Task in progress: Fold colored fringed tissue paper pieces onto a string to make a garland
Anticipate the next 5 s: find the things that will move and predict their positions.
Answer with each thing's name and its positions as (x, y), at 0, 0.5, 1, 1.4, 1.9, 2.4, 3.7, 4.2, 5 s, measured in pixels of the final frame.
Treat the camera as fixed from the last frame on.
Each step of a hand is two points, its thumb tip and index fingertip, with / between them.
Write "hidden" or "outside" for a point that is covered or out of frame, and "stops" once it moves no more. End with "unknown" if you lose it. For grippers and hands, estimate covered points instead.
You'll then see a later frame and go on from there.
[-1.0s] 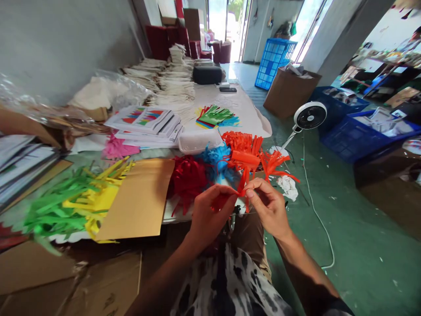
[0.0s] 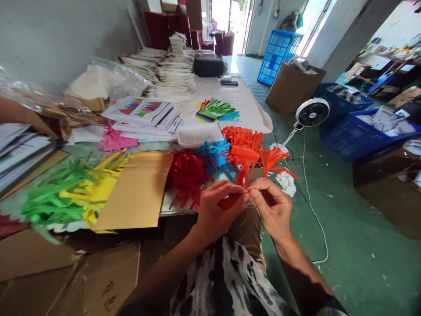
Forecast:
orange tissue paper tassel: (231, 199) (231, 200) (232, 199) (232, 199) (235, 199) (236, 197) (240, 203) (246, 209) (283, 129)
left hand: (246, 195)/(247, 198) (246, 195)/(245, 198) (245, 196)/(243, 194) (245, 194)/(244, 199) (247, 194)/(248, 199) (248, 195)/(249, 195) (248, 200)/(249, 203) (251, 202)/(250, 216) (238, 189)/(239, 195)
right hand: (251, 189)/(248, 193) (252, 190)/(249, 194) (251, 190)/(249, 195) (251, 190)/(249, 193) (252, 189)/(249, 191) (254, 189)/(253, 190) (251, 197)/(244, 191) (251, 196)/(243, 198) (295, 142)/(286, 135)

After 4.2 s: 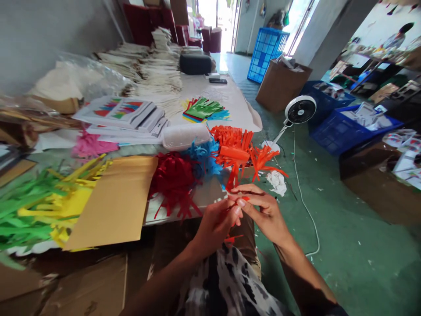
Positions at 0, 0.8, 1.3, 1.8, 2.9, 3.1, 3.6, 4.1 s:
orange tissue paper tassel: (234, 215) (270, 129) (261, 149) (260, 151) hidden hidden hidden hidden
left hand: (239, 207)/(238, 222) (227, 193)/(228, 199) (223, 196)/(225, 203) (218, 193)/(219, 200) (200, 160)/(201, 159) (204, 160)/(203, 161) (202, 158)/(201, 159) (195, 157)/(194, 158)
right hand: (239, 201)/(230, 204) (282, 142)/(273, 135) (240, 165)/(237, 152) (245, 148)/(241, 146) unknown

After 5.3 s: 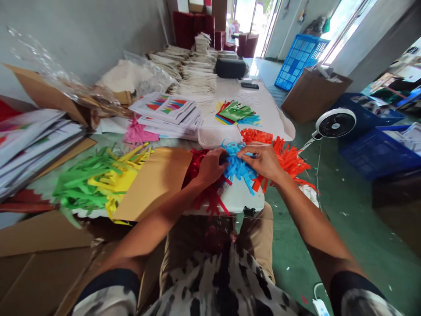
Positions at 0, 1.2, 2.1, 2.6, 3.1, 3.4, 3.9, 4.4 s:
blue fringed tissue paper piece: (237, 162) (244, 136) (257, 126) (344, 116) (301, 180) (308, 208) (288, 222) (257, 204)
left hand: (228, 162)/(229, 156) (219, 152)/(222, 137) (223, 160)/(226, 159) (240, 147)/(245, 138) (302, 172)/(296, 163) (311, 206)/(294, 200) (274, 212)/(264, 202) (245, 201)/(249, 184)
right hand: (238, 155)/(237, 157) (251, 96)/(256, 102) (278, 92)/(279, 100) (395, 103)/(395, 109) (324, 173)/(323, 173) (360, 200)/(330, 158) (303, 204)/(308, 209) (263, 192)/(267, 191)

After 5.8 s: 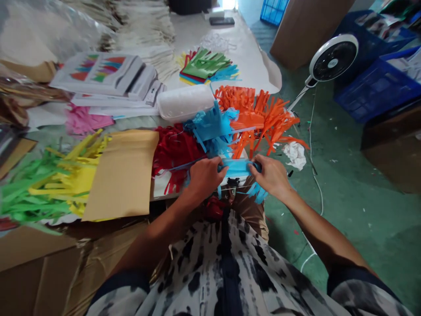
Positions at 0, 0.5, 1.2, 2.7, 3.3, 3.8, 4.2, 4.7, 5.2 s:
blue fringed tissue paper piece: (236, 168) (236, 168) (241, 169) (223, 167) (236, 169) (226, 167) (239, 166) (235, 167) (233, 166)
left hand: (226, 167)/(220, 166) (224, 163)/(219, 163) (245, 192)/(247, 174) (214, 183)/(198, 189) (235, 177)/(241, 158) unknown
right hand: (250, 165)/(251, 166) (250, 164)/(252, 164) (293, 153)/(289, 146) (251, 176)/(244, 171) (248, 174)/(246, 172) (247, 172)/(247, 172) (246, 174)/(244, 168) (249, 167)/(250, 168) (247, 164)/(251, 165)

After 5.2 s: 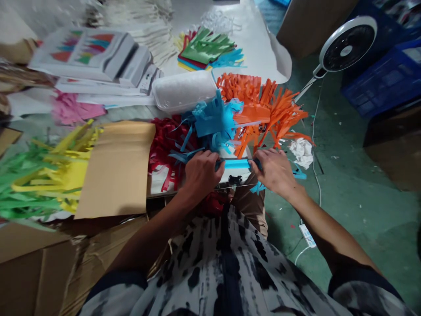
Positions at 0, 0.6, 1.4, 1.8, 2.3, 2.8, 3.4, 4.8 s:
left hand: (222, 162)/(218, 163) (230, 174)/(239, 173) (236, 172)/(239, 172) (238, 167)/(236, 167) (232, 166)/(230, 168) (226, 159)/(223, 162) (230, 170)/(234, 168) (226, 156)/(225, 159)
right hand: (250, 162)/(255, 162) (265, 172)/(253, 170) (254, 165)/(248, 168) (245, 167)/(243, 164) (246, 164)/(246, 165) (253, 161)/(254, 164) (253, 169)/(245, 168) (247, 159)/(250, 162)

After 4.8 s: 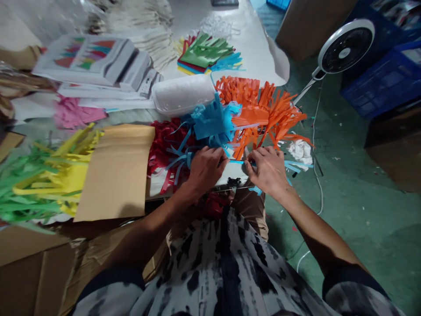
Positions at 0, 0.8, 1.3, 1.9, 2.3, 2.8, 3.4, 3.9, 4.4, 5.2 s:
blue fringed tissue paper piece: (236, 161) (240, 160) (236, 175) (233, 182) (222, 194) (225, 185) (193, 168) (195, 169) (185, 174) (204, 188)
left hand: (225, 158)/(224, 161) (229, 163)/(232, 163) (236, 188)/(237, 182) (232, 191)/(235, 189) (238, 189)/(232, 180) (235, 167)/(226, 162) (188, 150)/(188, 156) (193, 162)/(189, 156) (176, 155)/(181, 156) (214, 176)/(214, 179)
right hand: (246, 162)/(249, 164) (252, 166)/(244, 162) (239, 181)/(238, 175) (246, 184)/(236, 182) (250, 174)/(236, 171) (229, 147)/(225, 153) (174, 125)/(183, 135) (189, 100)/(191, 100) (183, 89)/(180, 89) (222, 168)/(217, 171)

